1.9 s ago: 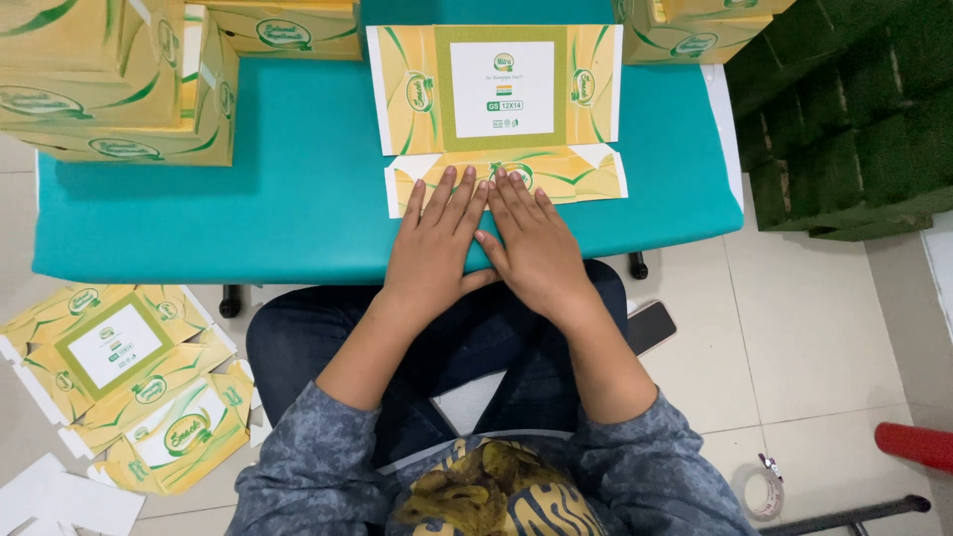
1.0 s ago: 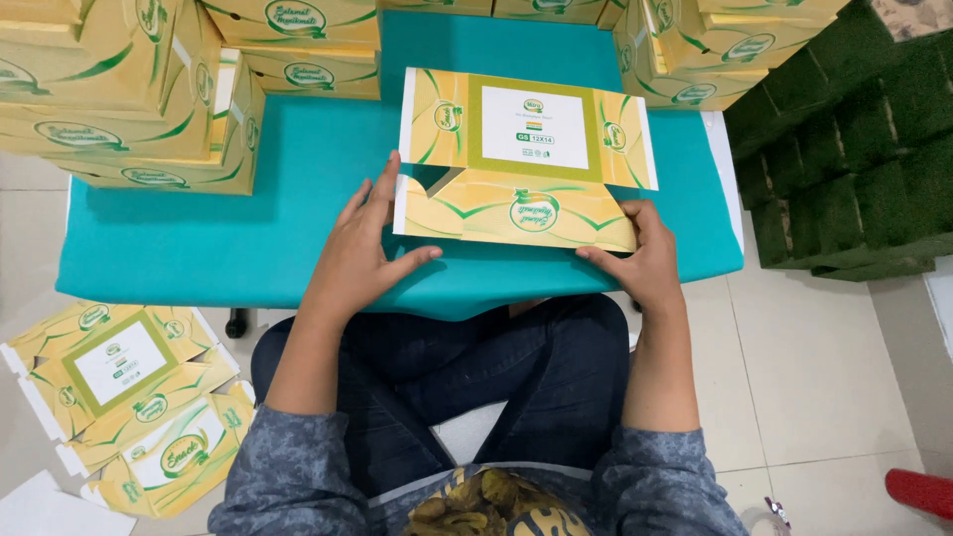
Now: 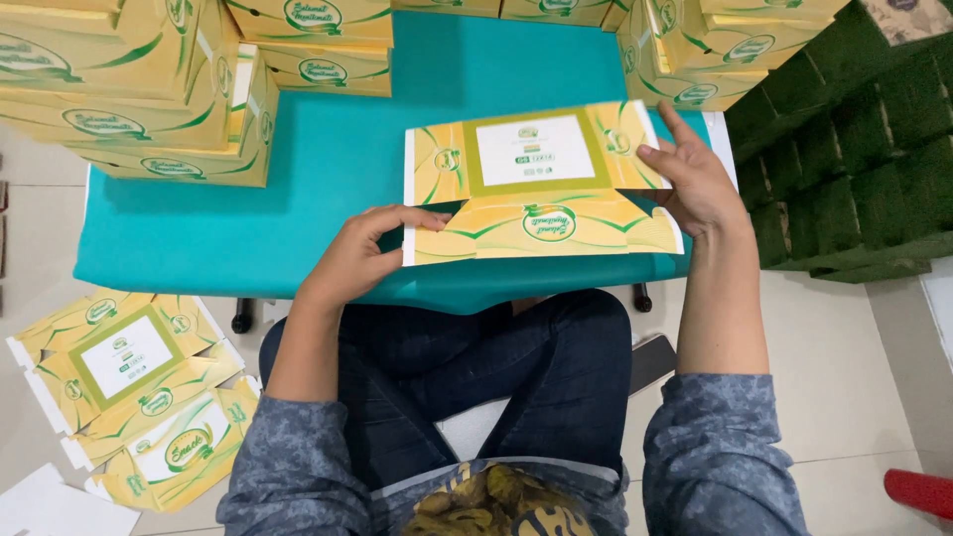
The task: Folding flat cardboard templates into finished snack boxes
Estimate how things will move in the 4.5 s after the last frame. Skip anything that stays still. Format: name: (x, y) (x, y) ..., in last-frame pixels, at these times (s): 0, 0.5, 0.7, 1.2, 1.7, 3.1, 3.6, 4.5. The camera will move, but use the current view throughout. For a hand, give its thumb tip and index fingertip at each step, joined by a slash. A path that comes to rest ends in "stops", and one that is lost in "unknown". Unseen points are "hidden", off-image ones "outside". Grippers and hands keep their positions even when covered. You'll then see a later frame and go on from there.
yellow and white cardboard snack box: (536, 186) (563, 175) (543, 190) (527, 192) (526, 193) (518, 196) (517, 184) (534, 179)
left hand: (424, 255)/(437, 215) (370, 194)/(355, 156) (425, 240)/(410, 179) (385, 266)/(388, 251) (393, 251)/(364, 203) (430, 317)/(417, 252) (446, 317)/(435, 249) (483, 298)/(465, 242)
right hand: (647, 150)/(664, 107) (565, 247)/(539, 244) (488, 286)/(463, 272) (473, 315)/(472, 277) (398, 311)/(390, 253) (511, 309)/(490, 263) (485, 237)/(491, 201) (494, 286)/(505, 233)

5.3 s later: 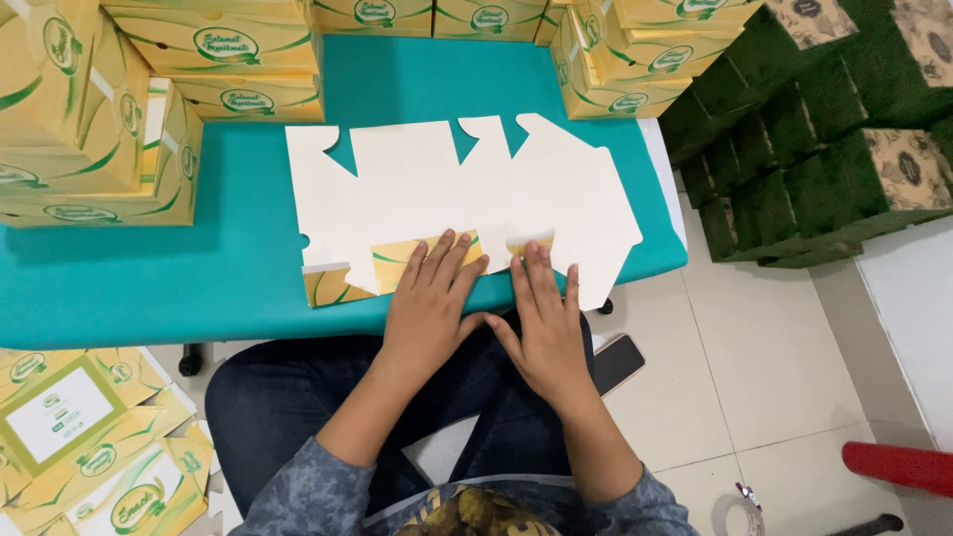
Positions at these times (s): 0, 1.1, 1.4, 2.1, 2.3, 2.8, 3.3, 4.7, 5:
yellow and white cardboard snack box: (459, 201) (468, 208) (466, 212) (444, 213) (453, 203) (482, 206) (478, 206) (474, 213) (475, 215)
left hand: (487, 319)/(485, 258) (476, 322)/(484, 246) (468, 343)/(476, 250) (450, 355)/(464, 250) (466, 351)/(472, 249) (518, 316)/(523, 256) (533, 315)/(513, 247) (535, 315)/(542, 254) (534, 324)/(543, 260)
right hand: (490, 314)/(512, 258) (463, 320)/(499, 251) (472, 315)/(496, 254) (498, 315)/(488, 261) (505, 314)/(493, 260) (598, 326)/(586, 253) (577, 243)/(586, 215) (524, 304)/(550, 247) (593, 263)/(613, 230)

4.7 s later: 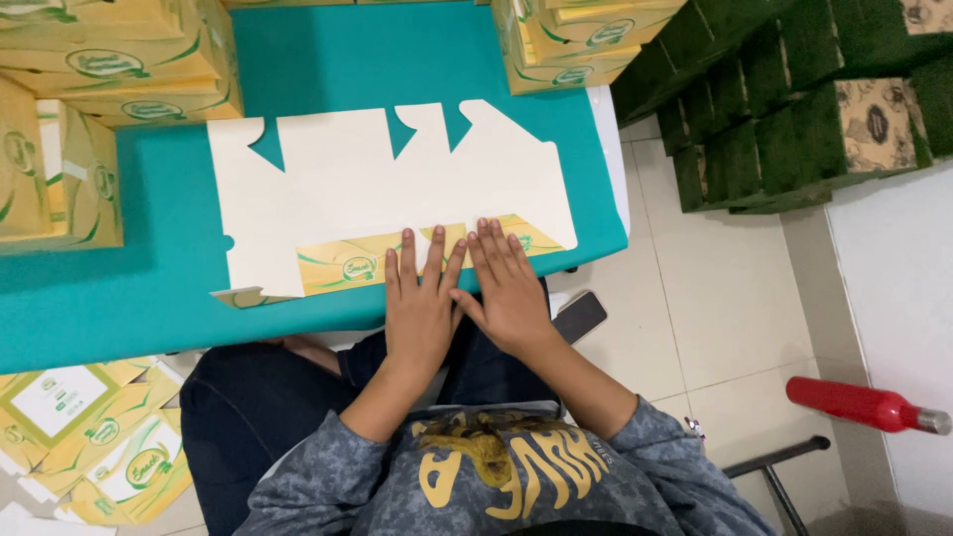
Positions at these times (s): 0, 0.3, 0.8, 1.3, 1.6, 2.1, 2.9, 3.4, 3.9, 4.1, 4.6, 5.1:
yellow and white cardboard snack box: (392, 201) (396, 200) (413, 238) (407, 215) (382, 201) (399, 169) (395, 165) (393, 167) (379, 225) (372, 281) (420, 225) (420, 218)
left hand: (467, 298)/(465, 240) (467, 306)/(466, 246) (398, 313)/(412, 302) (344, 300)/(360, 266) (342, 341)/(351, 323) (367, 326)/(377, 297) (357, 322)/(364, 318) (356, 321)/(362, 318) (287, 363)/(289, 360) (194, 383)/(204, 375) (270, 266)/(262, 230) (336, 326)/(293, 264)
right hand: (448, 292)/(473, 231) (520, 246)/(545, 206) (558, 276)/(524, 247) (435, 371)/(416, 345) (420, 357)/(415, 346) (418, 321)/(415, 309) (428, 307)/(403, 287) (379, 327)/(353, 308) (463, 363)/(436, 282) (439, 345)/(410, 317) (431, 313)/(429, 256) (429, 309)/(429, 254)

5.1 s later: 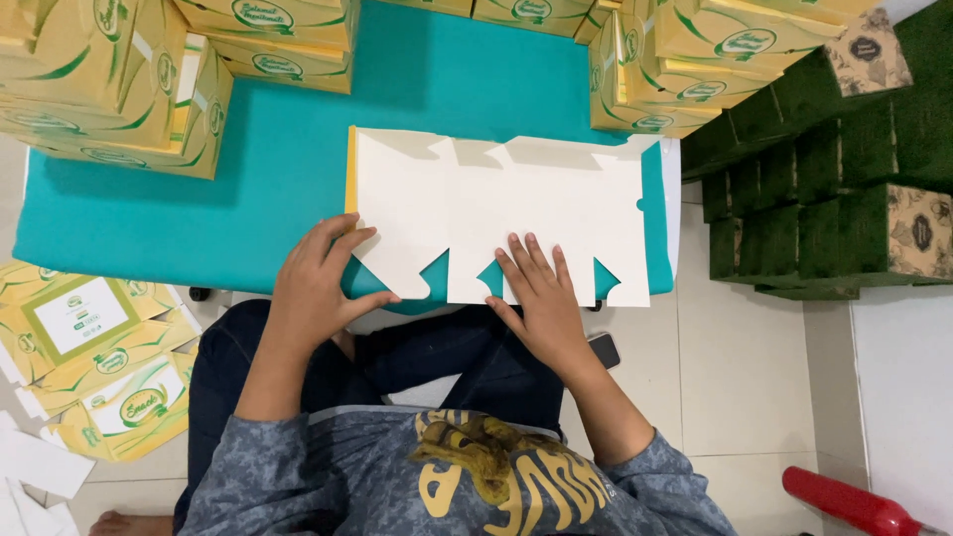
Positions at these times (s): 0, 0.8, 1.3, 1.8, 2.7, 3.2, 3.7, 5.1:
yellow and white cardboard snack box: (499, 213) (492, 203) (489, 202) (492, 200) (500, 202) (502, 196) (495, 188) (483, 188)
left hand: (396, 298)/(374, 230) (345, 230)/(338, 209) (343, 228)/(338, 202) (345, 226)/(346, 206) (467, 287)/(433, 226) (475, 300)/(430, 223) (465, 291)/(422, 224) (506, 313)/(483, 237)
right hand: (485, 301)/(496, 249) (363, 297)/(372, 229) (401, 294)/(408, 233) (408, 308)/(400, 239) (450, 273)/(464, 224) (452, 296)/(467, 233) (565, 260)/(560, 230) (529, 278)/(566, 229)

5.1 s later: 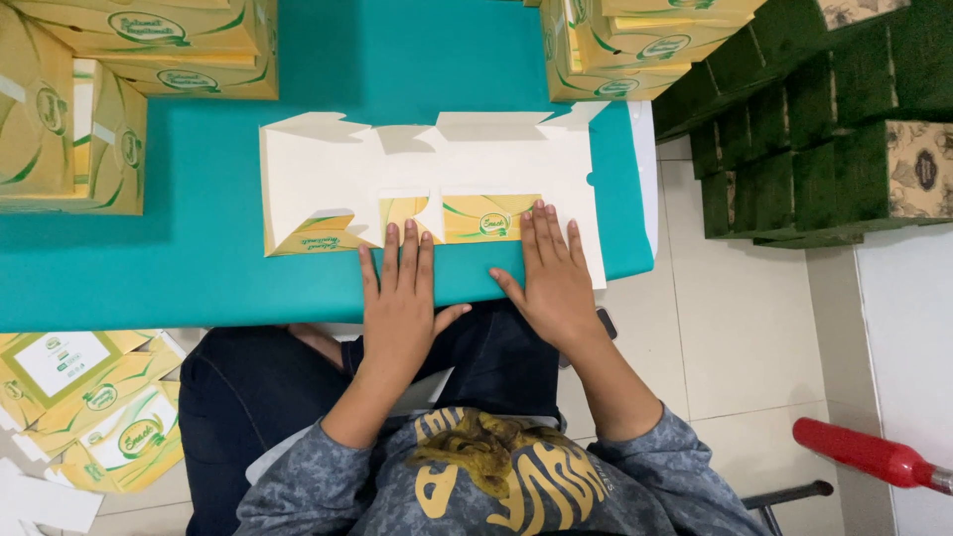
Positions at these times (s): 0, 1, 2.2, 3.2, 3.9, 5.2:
yellow and white cardboard snack box: (432, 182) (425, 178) (400, 135) (383, 135) (384, 134) (407, 125)
left hand: (473, 309)/(437, 234) (528, 294)/(524, 221) (468, 178)/(481, 155) (476, 181)/(468, 167) (407, 201)/(390, 141) (463, 161)/(493, 146)
right hand: (492, 270)/(527, 214) (544, 271)/(578, 226) (504, 173)/(512, 162) (494, 160)/(485, 140) (477, 170)/(478, 140) (483, 170)/(491, 157)

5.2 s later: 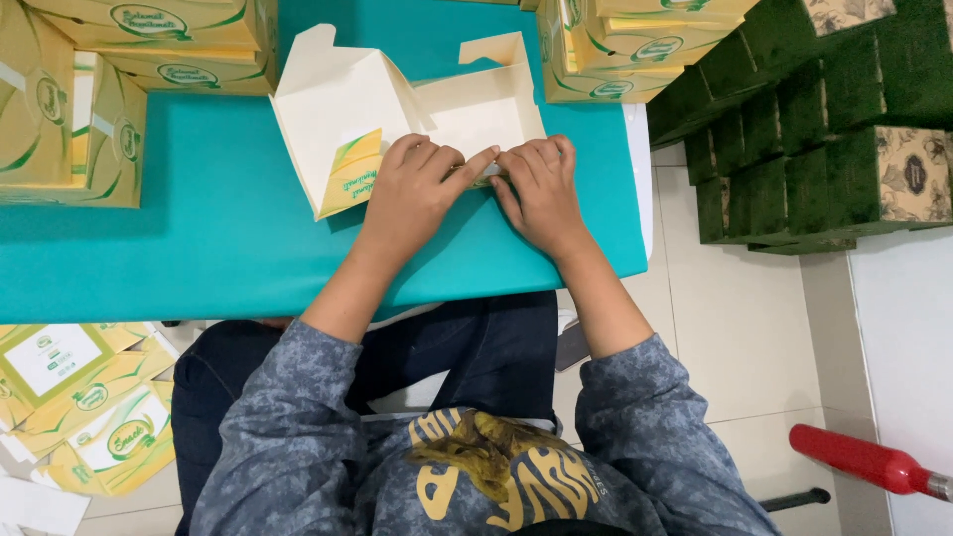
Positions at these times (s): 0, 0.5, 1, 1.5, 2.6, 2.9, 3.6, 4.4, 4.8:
yellow and white cardboard snack box: (414, 125) (424, 121) (442, 129) (435, 132) (437, 96) (435, 98) (420, 96) (423, 96) (417, 87)
left hand: (468, 161)/(498, 146) (488, 165)/(505, 152) (406, 176)/(416, 174) (462, 266)/(410, 162) (383, 168)/(386, 151) (376, 169)/(383, 150) (357, 163)/(351, 151) (380, 171)/(381, 155) (393, 165)/(388, 154)
right hand: (487, 171)/(495, 159) (509, 177)/(523, 160) (573, 161)/(539, 151) (474, 171)/(463, 124) (436, 153)/(445, 144) (440, 151)/(449, 137) (406, 171)/(403, 145) (407, 167)/(404, 147) (430, 167)/(421, 149)

